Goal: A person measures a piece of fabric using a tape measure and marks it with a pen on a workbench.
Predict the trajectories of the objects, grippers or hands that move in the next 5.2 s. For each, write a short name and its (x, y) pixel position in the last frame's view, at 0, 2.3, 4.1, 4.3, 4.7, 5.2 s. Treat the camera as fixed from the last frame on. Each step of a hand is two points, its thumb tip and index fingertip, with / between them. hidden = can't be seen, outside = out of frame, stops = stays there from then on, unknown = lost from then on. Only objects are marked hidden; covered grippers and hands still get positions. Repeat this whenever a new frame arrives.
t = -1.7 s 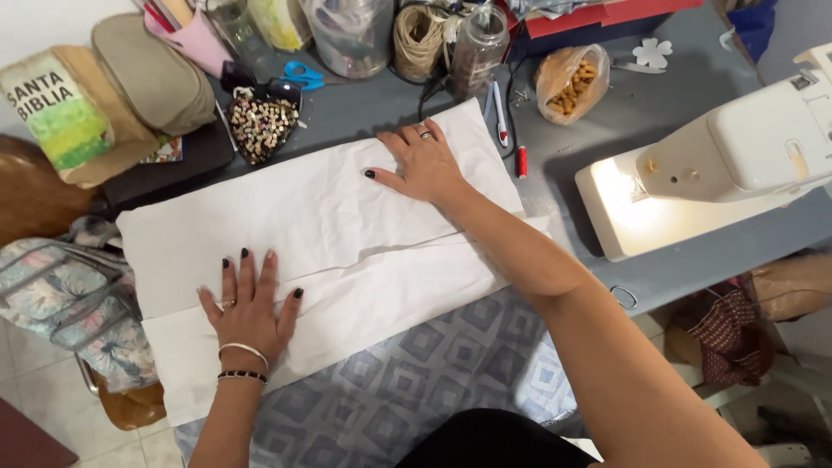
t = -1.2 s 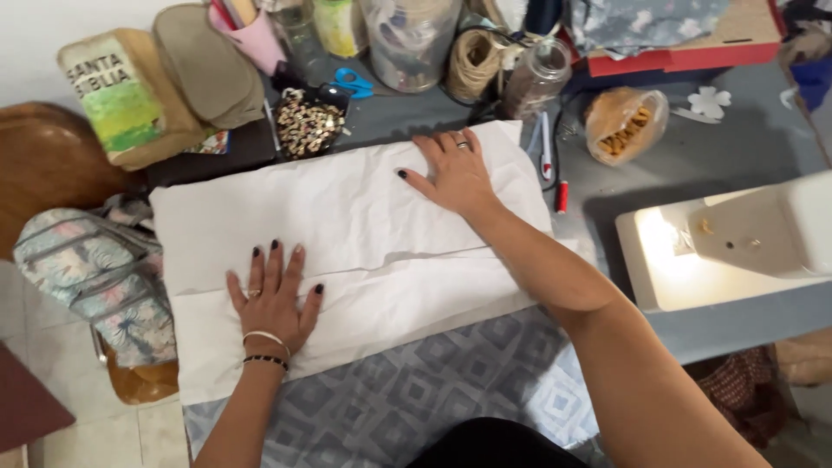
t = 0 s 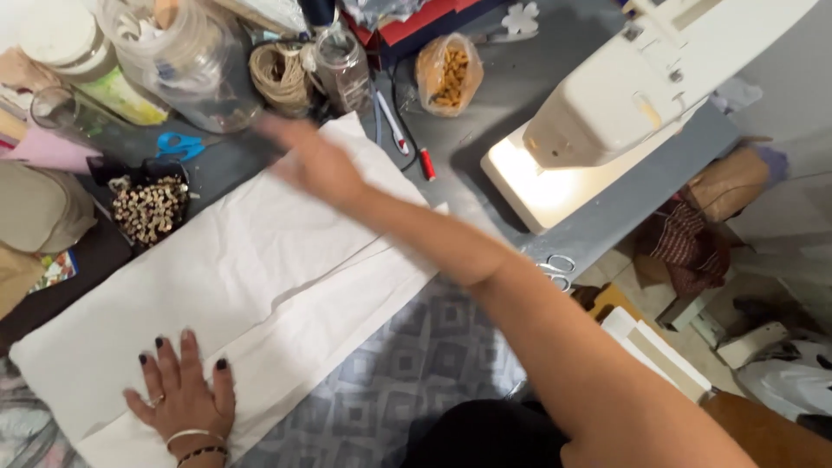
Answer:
left hand: (219, 366)/(183, 335) (215, 375)/(177, 344) (222, 368)/(184, 336) (224, 366)/(186, 335) (216, 368)/(181, 336) (331, 447)/(317, 399)
right hand: (276, 166)/(267, 118) (200, 91)/(208, 77) unknown

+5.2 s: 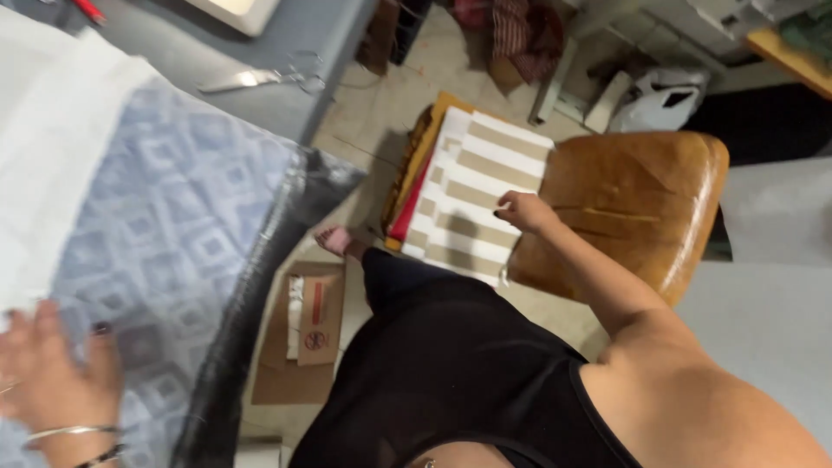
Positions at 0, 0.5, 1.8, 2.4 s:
white, blue-patterned and silver fabric piece: (110, 221) (110, 221) (110, 221) (204, 307)
left hand: (93, 340)/(37, 305) (267, 343)/(187, 294) (277, 305)/(225, 269) (317, 329)/(311, 323)
right hand: (494, 211)/(498, 205) (530, 308)/(517, 267) (362, 166)/(356, 149) (359, 164)/(355, 156)

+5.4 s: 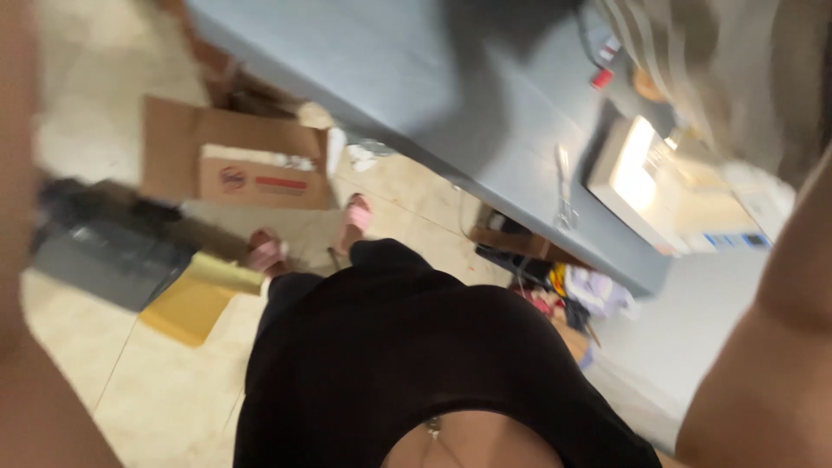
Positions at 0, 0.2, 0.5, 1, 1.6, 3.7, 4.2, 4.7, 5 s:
white, blue-patterned and silver fabric piece: hidden (484, 21) (438, 43) (419, 21) outside (448, 15) stops
yellow and white tape measure: hidden hidden hidden hidden hidden hidden hidden (122, 228) (394, 250)

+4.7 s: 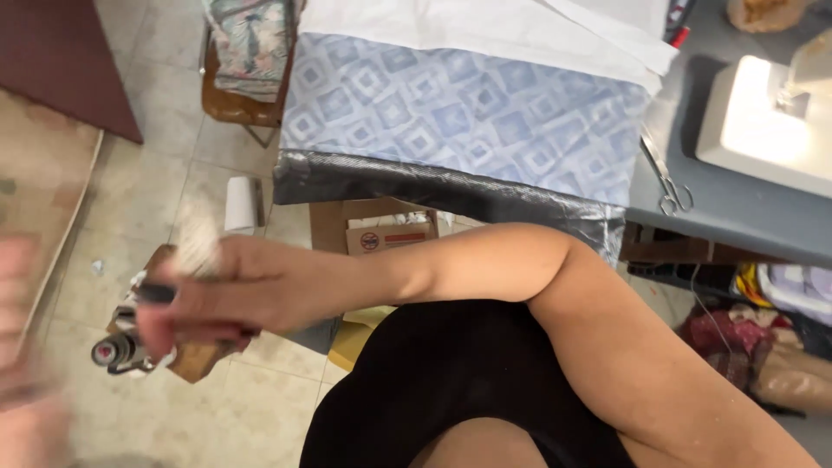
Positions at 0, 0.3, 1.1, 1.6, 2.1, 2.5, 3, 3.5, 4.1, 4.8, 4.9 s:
white, blue-patterned and silver fabric piece: (474, 72) (474, 72) (470, 116) (464, 138) (442, 87) (426, 71) (436, 87) (413, 66) (435, 80) (416, 56) (414, 59)
yellow and white tape measure: (198, 241) (389, 245) (380, 271) (307, 218) (346, 204) (348, 200) (316, 210) (330, 209) (336, 201) (347, 195) (346, 198)
left hand: (92, 360)/(53, 254) (390, 296)/(402, 302) (322, 191)/(320, 211) (317, 202)/(319, 213) (310, 185)/(318, 181) (318, 186)/(317, 187) (317, 183)/(318, 185) (332, 200)/(321, 203) (325, 200)/(321, 201) (316, 192)/(319, 189) (317, 188)/(315, 190)
right hand: (169, 306)/(161, 363) (410, 144)/(376, 159) (393, 232)/(397, 249) (268, 149)/(266, 148) (317, 179)/(298, 157) (322, 177)/(303, 153) (287, 178)/(288, 177) (296, 204)/(285, 203) (301, 171)/(303, 172) (322, 177)/(312, 161) (320, 181)/(311, 162)

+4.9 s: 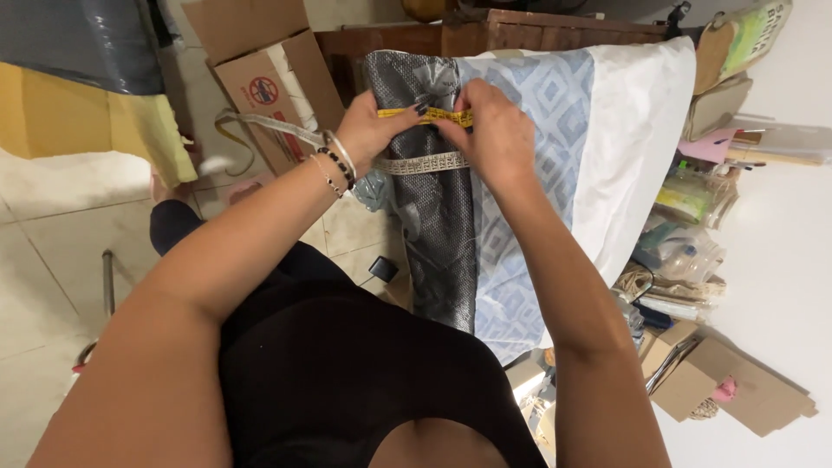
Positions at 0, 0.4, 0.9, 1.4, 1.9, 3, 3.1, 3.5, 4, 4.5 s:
left hand: (422, 115)/(414, 105) (420, 119)/(411, 105) (422, 119)/(411, 104) (422, 118)/(415, 116) (411, 115)/(409, 120) (406, 141)/(399, 127) (408, 137)/(389, 135) (400, 151)/(404, 135) (401, 147)/(403, 131) (391, 122)/(390, 134)
right hand: (436, 122)/(465, 112) (450, 112)/(467, 108) (440, 114)/(464, 110) (441, 112)/(462, 108) (444, 114)/(463, 109) stops

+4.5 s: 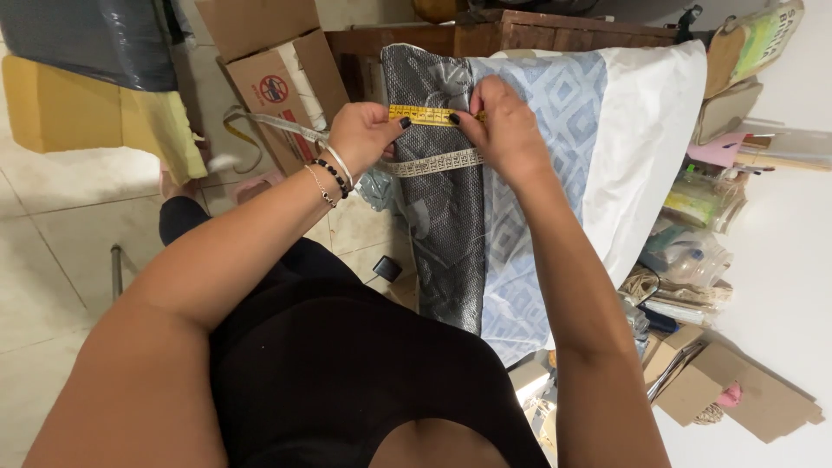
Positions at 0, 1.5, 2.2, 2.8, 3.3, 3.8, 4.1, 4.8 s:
white, blue-patterned and silver fabric piece: (572, 182) (568, 189) (566, 198) (566, 198) (566, 198) (566, 198) (566, 198) (578, 239)
yellow and white tape measure: (432, 162) (430, 163) (427, 164) (365, 82) (354, 342) outside (473, 457) outside
left hand: (404, 123)/(402, 135) (402, 126)/(402, 139) (403, 187)/(391, 172) (140, 12)/outside unknown
right hand: (461, 114)/(478, 112) (460, 114)/(475, 110) (458, 117)/(475, 115) (640, 335)/(641, 307) unknown

